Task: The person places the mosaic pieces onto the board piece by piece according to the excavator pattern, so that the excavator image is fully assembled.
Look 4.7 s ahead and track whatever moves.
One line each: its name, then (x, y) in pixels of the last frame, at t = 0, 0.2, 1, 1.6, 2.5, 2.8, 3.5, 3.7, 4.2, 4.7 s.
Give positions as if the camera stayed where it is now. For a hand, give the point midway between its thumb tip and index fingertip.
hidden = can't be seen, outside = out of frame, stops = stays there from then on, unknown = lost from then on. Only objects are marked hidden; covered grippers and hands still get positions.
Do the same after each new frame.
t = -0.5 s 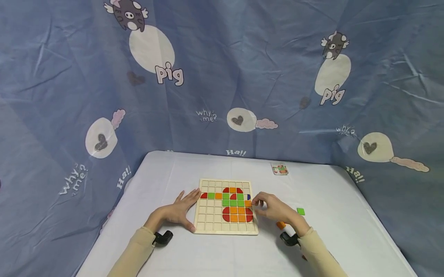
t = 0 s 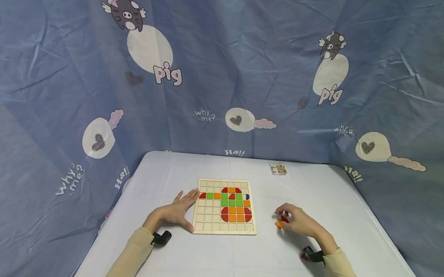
green square mosaic piece: (300, 211) (300, 211) (299, 212) (256, 201) (203, 202) stops
right hand: (274, 219) (285, 214) (294, 212) (252, 203) (198, 203) (197, 202) (206, 200) (222, 204) (266, 221) (272, 225)

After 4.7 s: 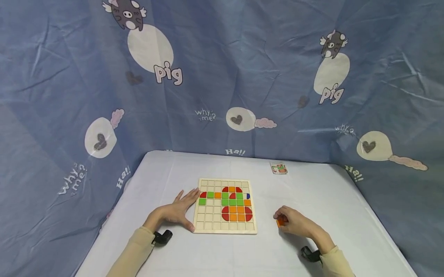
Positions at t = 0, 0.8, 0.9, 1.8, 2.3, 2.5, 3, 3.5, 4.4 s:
orange square mosaic piece: (280, 222) (270, 218) (263, 215) (202, 207) stops
right hand: (272, 224) (265, 219) (258, 217) (198, 209) (197, 209) (196, 210) (202, 207) (252, 207) (281, 218)

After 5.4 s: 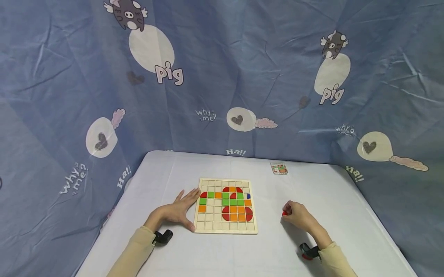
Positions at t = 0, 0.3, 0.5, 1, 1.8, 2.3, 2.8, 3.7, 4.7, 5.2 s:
red quarter-circle mosaic piece: (285, 213) (284, 213) (283, 212) (281, 212) (205, 218) (201, 216) stops
red quarter-circle mosaic piece: (305, 256) (305, 256) (305, 256) (305, 256) (305, 256) (305, 256) (305, 256) (305, 256) (306, 254) (302, 244)
right hand: (279, 214) (278, 214) (277, 214) (276, 215) (201, 219) (197, 217) (197, 217) (199, 216) (297, 251) (294, 245)

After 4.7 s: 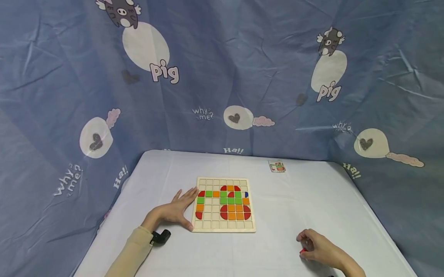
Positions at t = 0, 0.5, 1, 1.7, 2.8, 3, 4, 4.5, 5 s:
red quarter-circle mosaic piece: (303, 252) (300, 242) (281, 211) (278, 208) (271, 206) (261, 205) (204, 216) stops
right hand: (294, 249) (292, 243) (272, 214) (272, 209) (267, 208) (257, 207) (203, 216) (196, 214) (198, 215)

